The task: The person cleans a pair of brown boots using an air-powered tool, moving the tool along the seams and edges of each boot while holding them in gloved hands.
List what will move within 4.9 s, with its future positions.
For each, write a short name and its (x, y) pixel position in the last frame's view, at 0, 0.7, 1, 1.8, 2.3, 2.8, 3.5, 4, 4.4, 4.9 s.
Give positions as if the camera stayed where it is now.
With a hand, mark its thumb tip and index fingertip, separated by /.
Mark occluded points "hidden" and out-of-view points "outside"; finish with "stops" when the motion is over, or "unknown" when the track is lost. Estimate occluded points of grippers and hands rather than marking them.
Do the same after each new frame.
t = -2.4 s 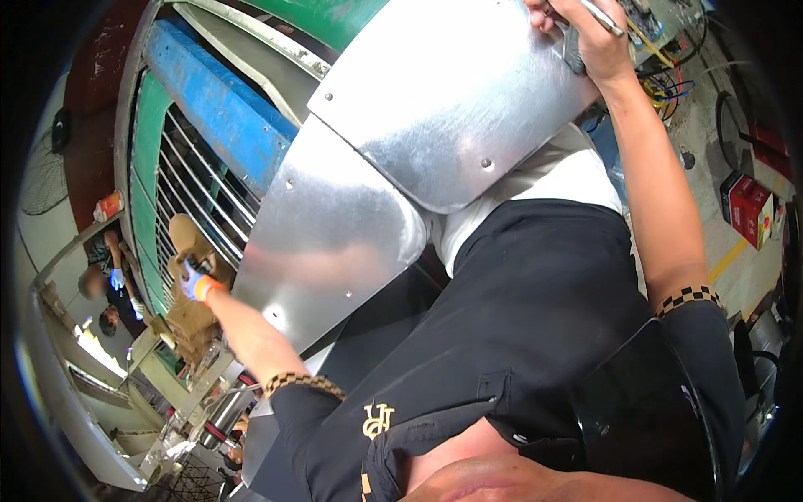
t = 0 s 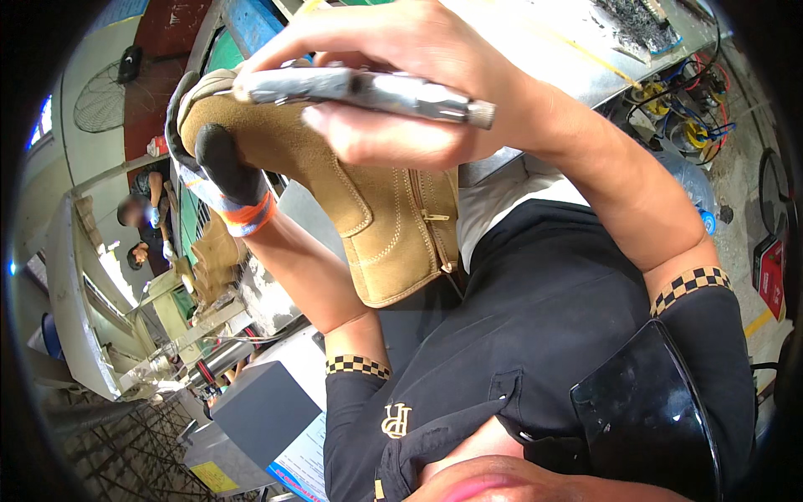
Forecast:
silver air gun with yellow hose: (351, 88) (462, 149) (473, 153) (478, 155) (441, 158) (448, 163) (537, 177) (563, 104) (552, 154) (590, 138)
tan suede boot: (364, 195) (339, 171) (336, 173) (331, 185) (324, 187) (357, 167) (374, 140) (388, 136) (389, 130) (404, 128)
left hand: (199, 130)/(197, 80) (205, 139)/(248, 91) (207, 143)/(249, 98) (264, 192)/(269, 165) (296, 249)/(302, 227) (379, 252)/(408, 233) (404, 198)/(477, 183) (434, 123)/(536, 126) (426, 104)/(536, 109) (406, 223)/(414, 157)
right hand: (316, 145)/(249, 85) (460, 168)/(414, 128) (473, 174)/(430, 138) (472, 176)/(439, 136) (434, 170)/(411, 133) (443, 181)/(424, 146) (532, 200)/(500, 171) (542, 131)/(513, 99) (541, 162)/(521, 111) (571, 148)/(548, 101)

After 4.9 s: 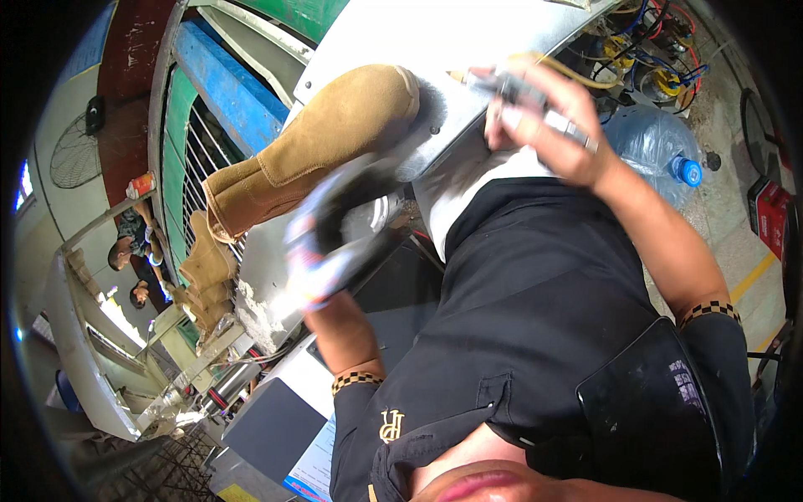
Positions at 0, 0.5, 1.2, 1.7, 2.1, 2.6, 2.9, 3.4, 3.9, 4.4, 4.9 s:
silver air gun with yellow hose: (527, 100) outside outside outside outside outside outside outside outside (470, 43) (197, 79)
tan suede boot: (320, 141) (326, 175) outside hidden hidden hidden hidden hidden hidden hidden hidden
tan suede boot: (207, 257) (207, 257) (207, 257) (207, 257) (207, 257) (185, 220) (158, 228) (289, 247) (305, 265) (300, 196) (321, 185)
left hand: (340, 237)/(340, 166) (273, 263)/(260, 238) outside (265, 79)/(248, 62) (205, 240)/(190, 260) (192, 248)/(192, 266) (194, 260)/(189, 277) (349, 305)/(326, 294) (281, 209)/(234, 193) (156, 276)/(120, 225) (142, 187)/(112, 137)
right hand: (505, 116)/(472, 72) outside outside outside outside outside outside outside (530, 5)/outside (458, 94)/(423, 33) (218, 141)/(126, 103)

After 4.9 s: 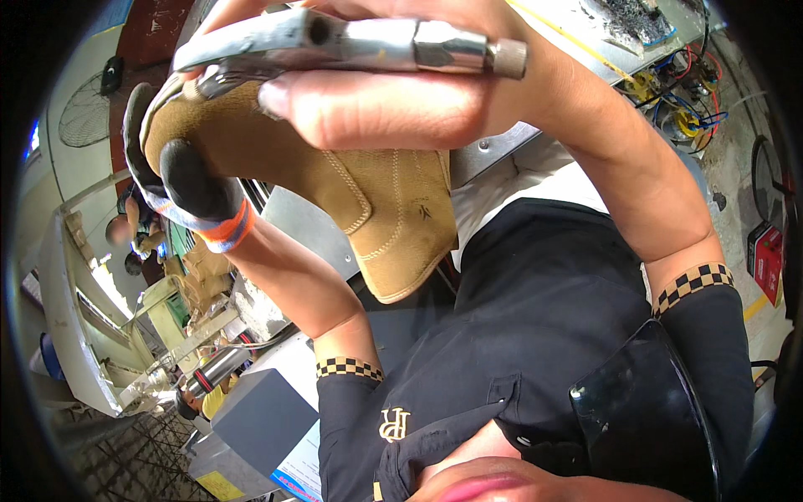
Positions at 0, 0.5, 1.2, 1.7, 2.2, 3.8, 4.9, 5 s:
silver air gun with yellow hose: (333, 41) (448, 91) (486, 119) (441, 128) (435, 140) (533, 132) (577, 97) (590, 59)
tan suede boot: (345, 182) (330, 137) (344, 129) (304, 168) (331, 187) (368, 178) (362, 174) (352, 181)
left hand: (177, 156)/(144, 95) (185, 155)/(224, 83) (210, 144)/(246, 85) (247, 231)/(256, 209) (337, 282)/(360, 262) (401, 189)/(502, 161) (283, 248)/(246, 231) (233, 246)/(196, 226)
right hand: (331, 123)/(225, 36) (435, 117)/(385, 71) (474, 139)/(448, 100) (425, 146)/(405, 116) (424, 156)/(408, 121) (516, 169)/(485, 138) (560, 114)/(535, 77) (562, 64)/(542, 33)

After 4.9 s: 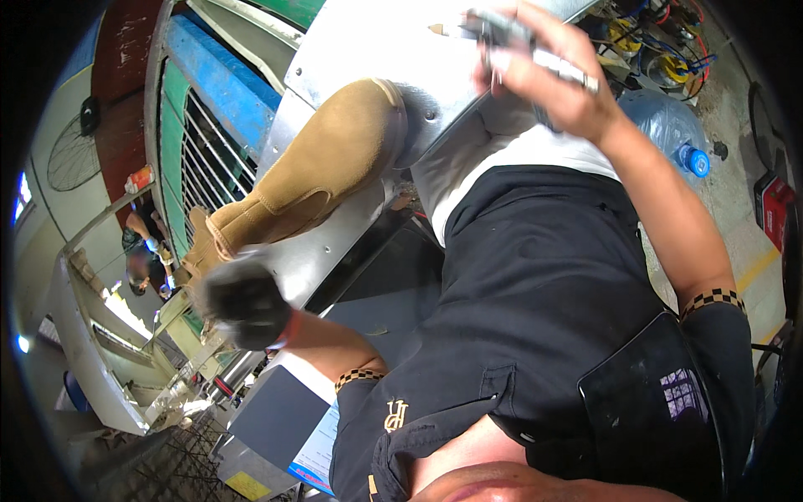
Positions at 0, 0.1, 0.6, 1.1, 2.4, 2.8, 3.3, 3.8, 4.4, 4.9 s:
silver air gun with yellow hose: (517, 40) outside outside outside (279, 43) (278, 75) (276, 82) (272, 80) (400, 6) outside
tan suede boot: (201, 248) (201, 248) (201, 248) (201, 248) (201, 248) (201, 248) (204, 231) (219, 229) (290, 260) (250, 277)
left hand: (248, 247)/(213, 237) (209, 252)/(175, 239) (220, 210)/(228, 188) unknown
right hand: (498, 62)/(467, 29) (495, 9)/outside outside outside (277, 62)/(260, 49) (273, 95)/(264, 82) (269, 99)/(258, 88) (267, 96)/(257, 84) (397, 23)/(393, 5) (498, 18)/(481, 9)

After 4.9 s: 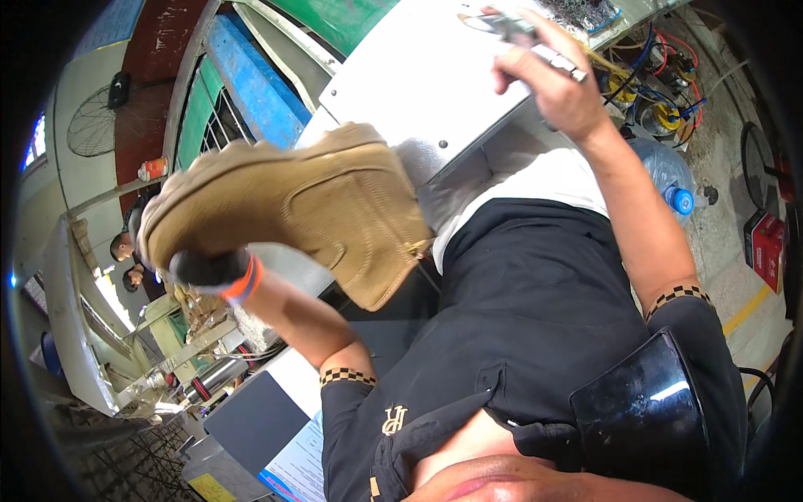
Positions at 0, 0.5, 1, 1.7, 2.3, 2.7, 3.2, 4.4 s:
silver air gun with yellow hose: (524, 36) (302, 49) (365, 78) (424, 140) (419, 134) (396, 138) (403, 161) (484, 134)
tan suede boot: (307, 207) (330, 178) (293, 158) (292, 173) (301, 190) (304, 192) (321, 211) (346, 165)
left hand: (181, 243)/(159, 201) (189, 130)/(167, 91) (177, 139)/(199, 79) (175, 154)/(217, 98) (222, 201)/(243, 169) (270, 252)/(281, 229) (328, 286)/(356, 268) (382, 183)/(466, 168)
right hand: (507, 66)/(495, 57) (278, 103)/(214, 62) (352, 96)/(308, 67) (420, 159)/(384, 130) (412, 151)/(388, 124) (387, 153)/(364, 125) (398, 171)/(374, 140) (479, 156)/(453, 135)

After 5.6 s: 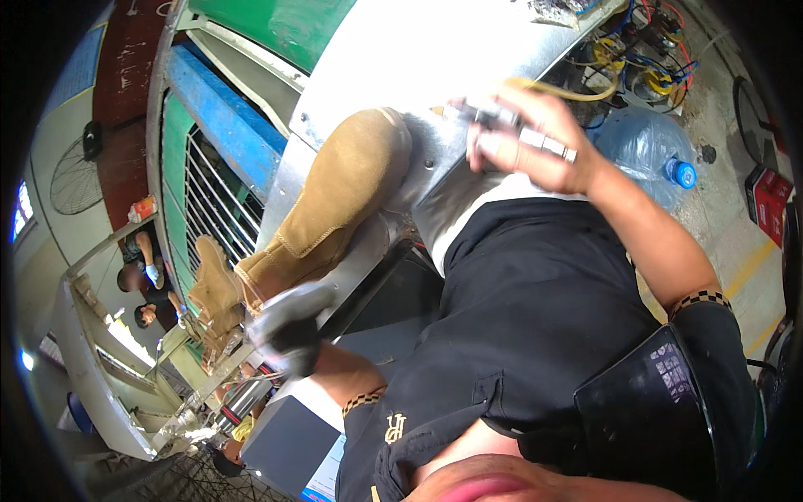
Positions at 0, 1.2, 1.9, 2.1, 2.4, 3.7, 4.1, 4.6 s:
silver air gun with yellow hose: (504, 122) outside (342, 93) (358, 90) (346, 88) (503, 19) (396, 117) (249, 152)
tan suede boot: (215, 282) (215, 282) (215, 282) (215, 260) (209, 254) (280, 296) (298, 210) (299, 213)
left hand: (311, 325)/(299, 266) (321, 68)/(299, 49) (190, 297)/(179, 316) (202, 266)/(209, 285) (211, 267)/(208, 289) (184, 356)/(155, 317) (172, 266)/(132, 220) (164, 233)/(140, 184)
right hand: (488, 143)/(460, 110) outside (345, 113)/(331, 93) (359, 105)/(331, 74) (345, 111)/(320, 80) (481, 41)/(472, 32) (385, 161)/(341, 133) (240, 205)/(191, 177)

